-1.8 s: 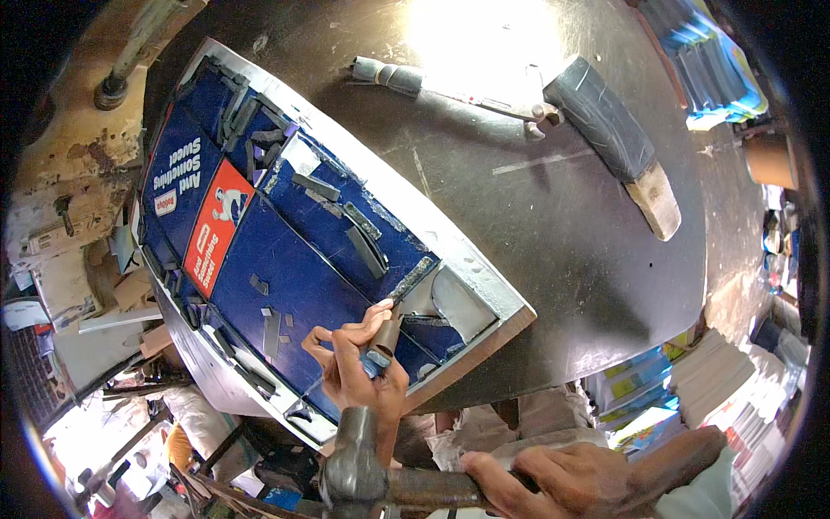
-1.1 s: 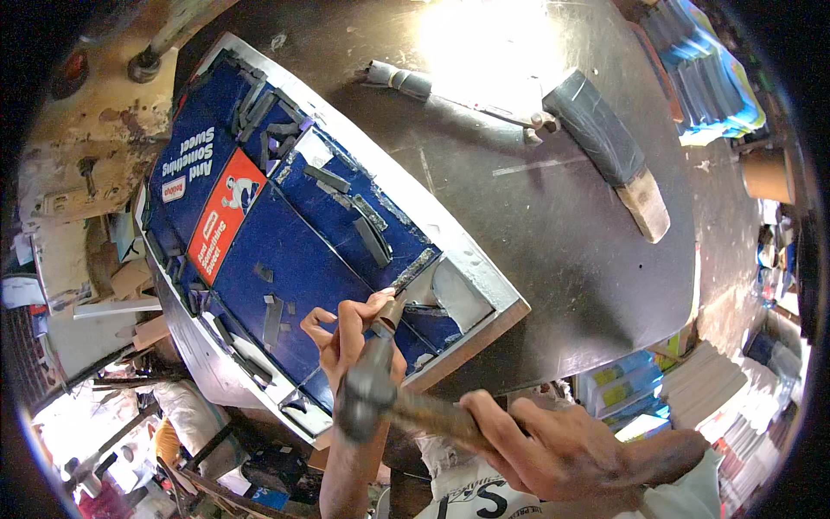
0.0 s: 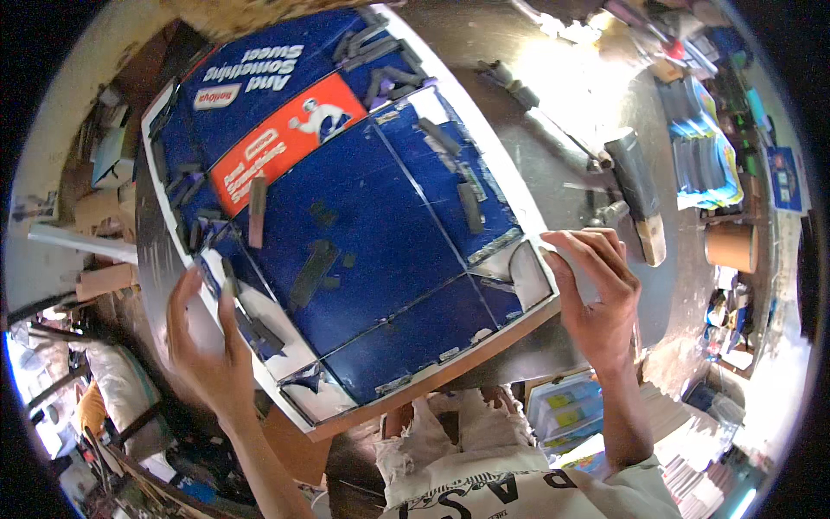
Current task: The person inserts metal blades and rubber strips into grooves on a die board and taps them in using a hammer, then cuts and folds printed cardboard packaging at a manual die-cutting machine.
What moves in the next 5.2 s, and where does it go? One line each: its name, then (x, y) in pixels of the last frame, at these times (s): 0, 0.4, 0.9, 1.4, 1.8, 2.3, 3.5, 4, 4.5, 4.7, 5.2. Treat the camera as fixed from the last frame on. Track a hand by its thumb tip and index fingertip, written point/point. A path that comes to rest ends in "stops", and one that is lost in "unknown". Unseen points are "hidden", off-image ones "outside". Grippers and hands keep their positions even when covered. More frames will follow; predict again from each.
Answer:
blue die board with white border: (357, 214) (337, 221) (340, 204) stops
dark metal blade strip: (311, 275) (311, 275) (353, 249) (329, 337) (331, 350) (330, 348) (340, 338) (344, 336) (330, 348) stops
small dark shim piece: (320, 211) (320, 211) (320, 211) (320, 211) (320, 211) (320, 211) (320, 211) (320, 211) (345, 197) (340, 239) (396, 359)
left hand: (221, 290)/(194, 270) (313, 419)/(329, 422) (302, 400)/(292, 387) (274, 337)/(253, 311) (320, 375)/(313, 357) (312, 373)/(309, 360) (335, 342)/(333, 336) (333, 344)/(330, 337) (303, 378)/(287, 368) (372, 417)/(358, 417) (424, 397)/(404, 377)
right hand: (563, 255)/(559, 234) (403, 281)/(377, 268) (370, 238)/(357, 221) (351, 333)/(338, 323) (363, 338)/(346, 334) (372, 350)/(349, 332) (446, 202)/(430, 184) (378, 193)/(364, 179) (382, 176)/(382, 161) (402, 215)/(397, 203) (454, 324)/(443, 312)

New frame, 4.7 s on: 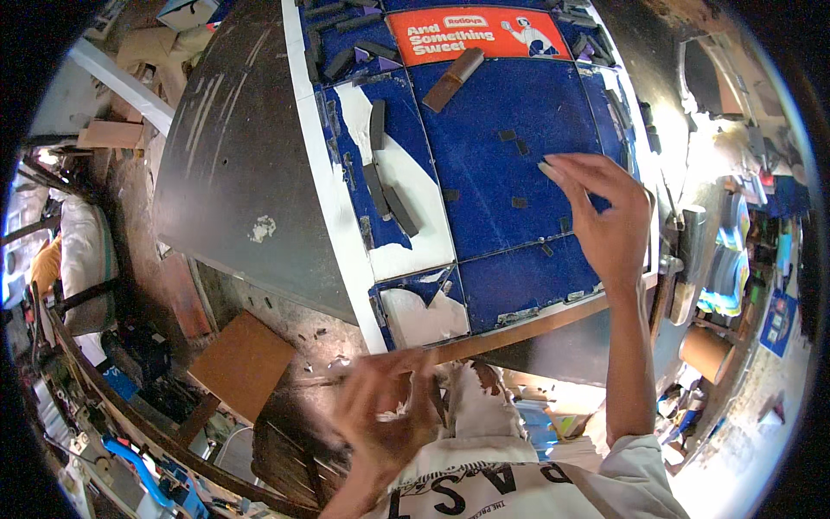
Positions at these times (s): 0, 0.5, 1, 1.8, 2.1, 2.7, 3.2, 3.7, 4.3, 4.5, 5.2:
wooden-handled hammer: (667, 270) (667, 270) (667, 270) (667, 270) (667, 270) (667, 270) (546, 320) (538, 341) (499, 312) (491, 311) (591, 172)
small dark shim piece: (545, 161) (545, 304) (506, 354) (446, 270) (445, 268) hidden hidden hidden hidden hidden hidden
left hand: (424, 368)/(410, 363) (498, 359)/(494, 331) (488, 367)/(485, 355) (410, 284)/(433, 236) (412, 289)/(427, 229) (423, 292)/(438, 265) (412, 288)/(426, 262) (423, 287)/(433, 243) (376, 282)/(359, 205) (372, 283)/(363, 207) (471, 247)/(487, 220)
right hand: (555, 176)/(553, 163) (564, 294)/(561, 278) (509, 364)/(515, 344) (482, 287)/(464, 269) (481, 288)/(461, 264) (672, 304)/(686, 297) (549, 367)/(552, 350) (524, 367)/(536, 348) (495, 365)/(513, 350) (499, 356)/(518, 334) (532, 206)/(530, 197)

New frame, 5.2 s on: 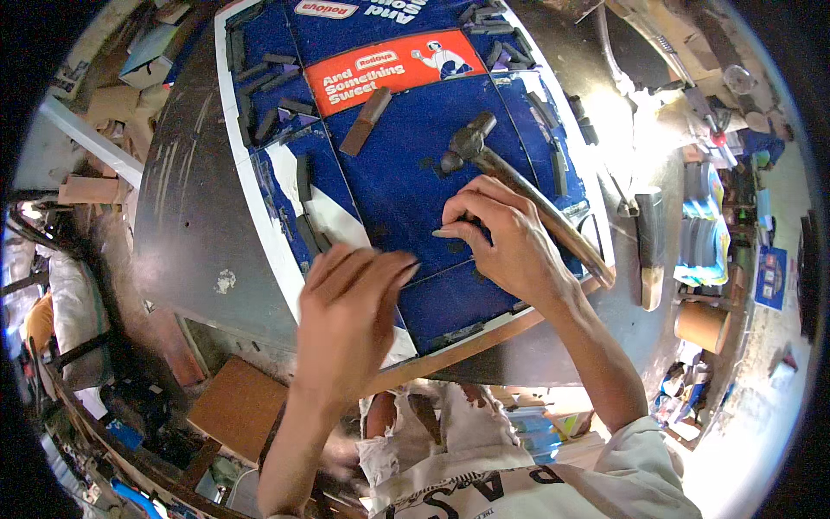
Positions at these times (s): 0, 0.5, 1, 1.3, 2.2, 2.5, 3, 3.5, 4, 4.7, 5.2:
wooden-handled hammer: (512, 179) (512, 179) (512, 179) (512, 179) (512, 179) (512, 179) (518, 176) (458, 326) (420, 361) (437, 379) (407, 382)
small dark shim piece: (440, 232) (529, 307) (449, 403) (418, 422) (340, 316) (340, 316) hidden hidden hidden hidden hidden
left hand: (394, 277)/(401, 251) (449, 280)/(461, 267) (429, 400)/(432, 387) (411, 428)/(412, 415) (317, 329)/(313, 277) (325, 330)/(331, 270) (337, 325)/(341, 304) (335, 325)/(336, 285) (332, 321)/(330, 269) (330, 388)/(341, 393) (288, 312)/(278, 303)
right hand: (454, 226)/(451, 218) (540, 305)/(541, 295) (478, 388)/(473, 383) (433, 416)/(423, 403) (381, 315)/(359, 305) (384, 324)/(359, 313) (537, 209)/(548, 179) (469, 371)/(479, 344) (430, 398)/(440, 375) (418, 402)/(433, 387) (418, 413)/(424, 388)

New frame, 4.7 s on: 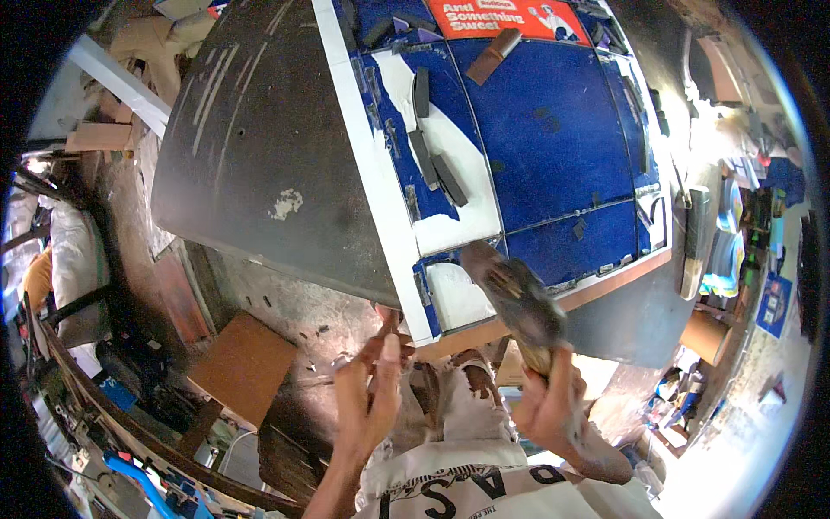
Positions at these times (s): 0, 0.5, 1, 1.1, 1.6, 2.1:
wooden-handled hammer: (534, 335) (492, 340) (542, 373) (569, 362) (586, 342) (588, 317)
flat steel chisel: (493, 56) (493, 56) (497, 73) (506, 111) (446, 232) (477, 257)
left hand: (397, 346)/(402, 353) (387, 242)/(377, 228) (495, 87)/(472, 60) (506, 114)/(477, 120) (437, 245)/(449, 214) (445, 274)/(476, 234)
right hand: (507, 362)/(526, 345) (500, 375)/(508, 347) (539, 405)/(538, 401) (573, 393)/(564, 394) (591, 379)/(575, 375) (598, 365)/(592, 346)

